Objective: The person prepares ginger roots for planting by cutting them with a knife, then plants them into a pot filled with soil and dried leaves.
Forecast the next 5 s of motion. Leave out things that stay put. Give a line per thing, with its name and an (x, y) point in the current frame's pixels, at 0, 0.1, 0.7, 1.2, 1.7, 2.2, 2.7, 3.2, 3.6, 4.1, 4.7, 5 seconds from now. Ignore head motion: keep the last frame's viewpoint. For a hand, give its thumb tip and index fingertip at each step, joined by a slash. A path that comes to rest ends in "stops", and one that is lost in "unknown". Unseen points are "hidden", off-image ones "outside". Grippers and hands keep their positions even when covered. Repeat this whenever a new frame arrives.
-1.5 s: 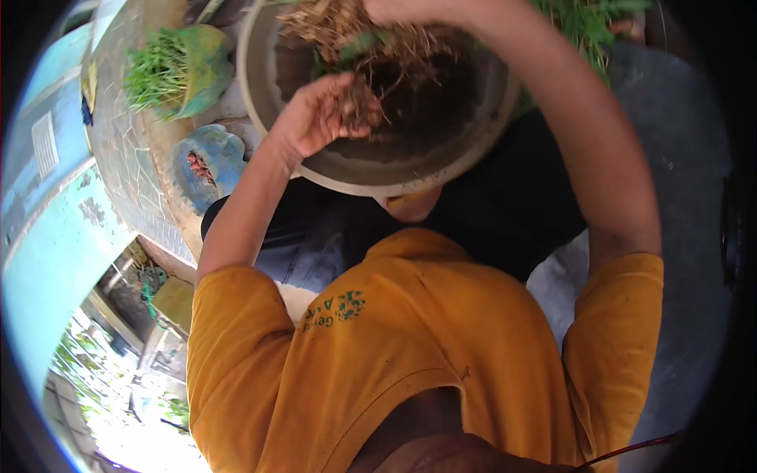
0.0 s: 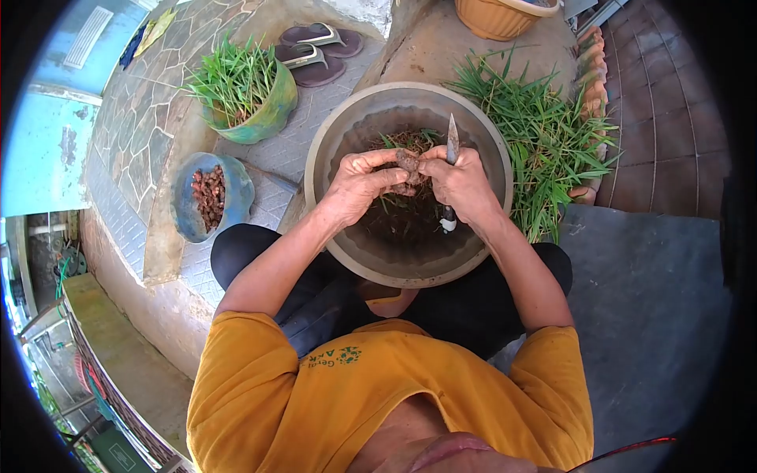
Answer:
small knife with dark handle: (452, 168) (453, 167) (449, 169) (456, 164) (437, 176) (473, 174) hidden hidden hidden hidden hidden hidden
small ginger piece: (408, 166) (406, 168) (392, 149) (387, 144) (304, 141) hidden hidden hidden hidden hidden hidden hidden
bunch of dried roots and leaves: (406, 195) (406, 195) (406, 195) (406, 195) (406, 195) (406, 195) (390, 164) (412, 184) (386, 169) (381, 162) stops
left hand: (404, 173)/(413, 156) (399, 167)/(410, 153) (382, 136)/(396, 129) (384, 147)/(389, 135) (308, 135)/(304, 122) (376, 173)/(377, 166) (409, 209)/(425, 201) (402, 178)/(421, 164) (379, 186)/(403, 172) (412, 227)/(427, 219) (395, 235)/(416, 222) (403, 237)/(414, 221)
right hand: (424, 167)/(422, 175) (423, 162)/(421, 170) (415, 166)/(411, 158) (430, 153)/(425, 163) (401, 162)/(407, 176) (452, 137)/(454, 143) (540, 175)/(539, 181) (547, 214)/(546, 219) (542, 219)/(541, 225) (537, 273)/(536, 278) (541, 251)/(541, 256) (542, 251)/(542, 257)

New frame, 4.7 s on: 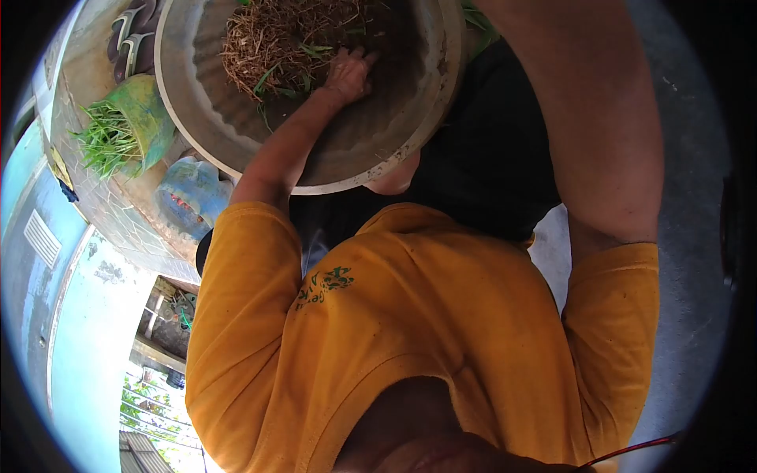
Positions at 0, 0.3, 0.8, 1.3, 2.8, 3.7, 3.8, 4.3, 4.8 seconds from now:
small knife with dark handle: hidden hidden hidden hidden (204, 89) (208, 106) (207, 101) (196, 138) (203, 93)
large ginger clump with soil and roots: hidden hidden hidden (349, 91) (221, 146) (222, 130) (217, 129) (210, 135) (204, 131)
left hand: (362, 85)/(375, 54) (373, 80)/(374, 54) (380, 75)/(376, 66) (346, 69)/(366, 58) (205, 126)/(205, 97) (192, 114)/(192, 83) (184, 113)/(187, 91) (171, 120)/(178, 102) (167, 118)/(171, 103)
right hand: (564, 29)/(569, 37) (566, 31)/(571, 38) (555, 21)/(560, 28) outside (176, 121)/(192, 110) (169, 124)/(221, 93) (194, 122)/(217, 94) (200, 157)/(180, 131) (167, 124)/(197, 90)

